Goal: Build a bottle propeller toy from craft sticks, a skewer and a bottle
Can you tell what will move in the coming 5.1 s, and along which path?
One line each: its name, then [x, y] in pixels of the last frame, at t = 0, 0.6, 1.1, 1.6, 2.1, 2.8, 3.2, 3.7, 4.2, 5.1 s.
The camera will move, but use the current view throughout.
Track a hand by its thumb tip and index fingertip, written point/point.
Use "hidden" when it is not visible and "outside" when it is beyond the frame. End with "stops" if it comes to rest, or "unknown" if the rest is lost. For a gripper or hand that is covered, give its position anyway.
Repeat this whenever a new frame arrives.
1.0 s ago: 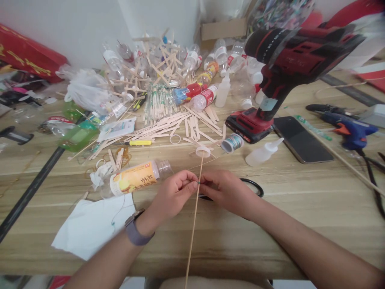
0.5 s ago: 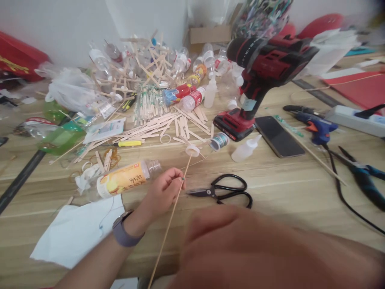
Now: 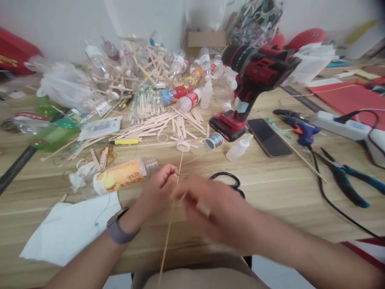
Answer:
wooden skewer with white cap and propeller: [173, 202] [183, 203] [181, 200] [182, 192] [178, 195] [178, 196] [172, 199] [171, 200] [167, 199] [162, 198]
glue bottle with yellow-green label: [238, 149] [238, 149] [238, 149] [238, 149] [238, 149] [238, 149] [238, 149] [238, 149] [238, 149] [225, 149]
left hand: [177, 175]/[177, 180] [180, 182]/[182, 185] [177, 177]/[180, 179] [166, 163]/[171, 155] [184, 173]/[185, 157] [178, 170]/[182, 176] [177, 169]/[179, 174] [178, 173]/[180, 177] [177, 171]/[178, 177] [172, 169]/[174, 174]
right hand: [191, 201]/[183, 198] [180, 181]/[189, 187] [184, 179]/[186, 184] [188, 162]/[193, 169] [183, 174]/[186, 178] [183, 172]/[187, 180] [178, 181]/[185, 189] [164, 203]/[175, 207] [168, 210]/[182, 225] [218, 161]/[221, 154]

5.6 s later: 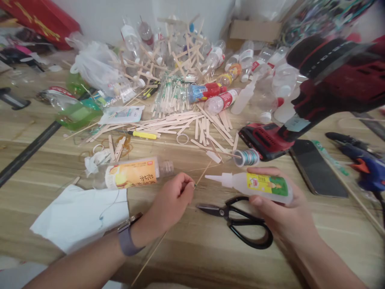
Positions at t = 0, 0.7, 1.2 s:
wooden skewer with white cap and propeller: [177, 214] [183, 209] [185, 205]
glue bottle with yellow-green label: [256, 185] [248, 196] [247, 199]
right hand: [245, 196]/[246, 175] [237, 201]/[243, 186] [229, 206]/[231, 184]

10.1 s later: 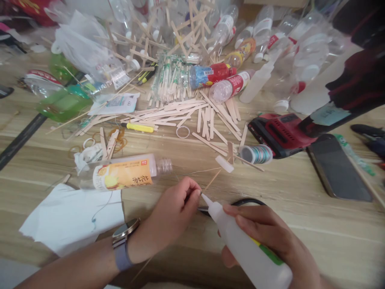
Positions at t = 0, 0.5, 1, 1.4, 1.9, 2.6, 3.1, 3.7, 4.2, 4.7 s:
glue bottle with yellow-green label: [248, 247] [248, 247] [248, 247] [247, 247] [254, 228] [263, 205] [257, 200] [286, 179] stops
left hand: [197, 190]/[198, 198] [197, 190]/[197, 197] [197, 190]/[198, 197] [198, 191]/[198, 198] [197, 190]/[198, 197] [195, 186]/[195, 195] [194, 185]/[193, 194] stops

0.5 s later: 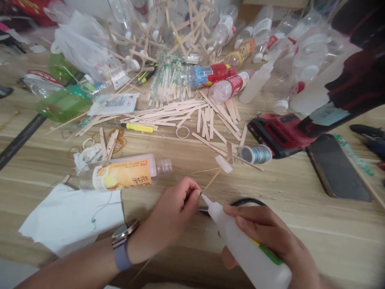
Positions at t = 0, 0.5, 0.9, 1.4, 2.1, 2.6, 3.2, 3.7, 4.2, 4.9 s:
wooden skewer with white cap and propeller: [182, 216] [182, 217] [182, 217] [182, 216] [179, 217] [178, 216] [177, 217] [176, 221] [177, 220] [175, 224]
glue bottle with yellow-green label: [248, 247] [247, 247] [247, 247] [254, 229] [263, 205] [257, 200] [286, 180] stops
left hand: [197, 190]/[197, 197] [197, 190]/[198, 197] [198, 191]/[198, 198] [197, 190]/[198, 198] [195, 186]/[195, 195] [194, 185]/[193, 194] [193, 182]/[192, 192] [194, 184]/[194, 193] [194, 183]/[194, 191] [197, 187]/[195, 196]

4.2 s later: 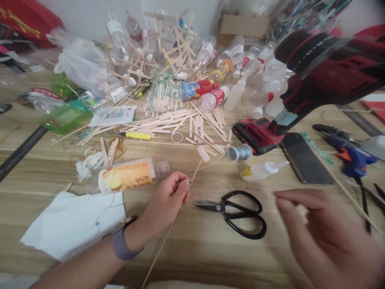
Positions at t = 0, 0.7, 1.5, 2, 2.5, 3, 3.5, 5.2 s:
left hand: [189, 179]/[190, 187] [192, 182]/[191, 191] [196, 182]/[188, 190] [197, 184]/[191, 192] [197, 185]/[189, 193] [201, 188]/[190, 196] [201, 189]/[192, 194] [190, 181]/[186, 189]
right hand: [264, 207]/[260, 202] [207, 184]/[203, 190] [196, 188]/[191, 188] [197, 187]/[193, 181] [195, 195]/[192, 181] [195, 193]/[196, 178] [196, 192]/[201, 171] [193, 178]/[189, 191]

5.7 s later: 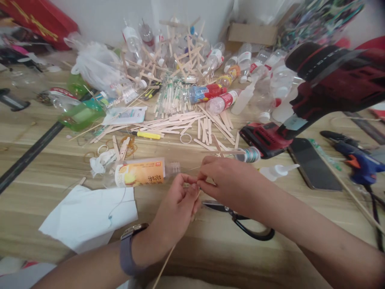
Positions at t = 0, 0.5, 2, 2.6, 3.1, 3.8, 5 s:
wooden skewer with white cap and propeller: [188, 216] [188, 216] [190, 213] [191, 212] [192, 213] [195, 213] [191, 210]
left hand: [200, 181]/[198, 188] [195, 186]/[197, 186] [199, 188]/[198, 197] [202, 189]/[196, 196] [201, 184]/[199, 197] [206, 188]/[201, 198] [201, 185]/[201, 197]
right hand: [203, 180]/[207, 189] [203, 177]/[204, 185] [207, 193]/[203, 199] [206, 195]/[201, 201] [208, 197]/[205, 202] [209, 197]/[207, 205] [210, 198]/[208, 204]

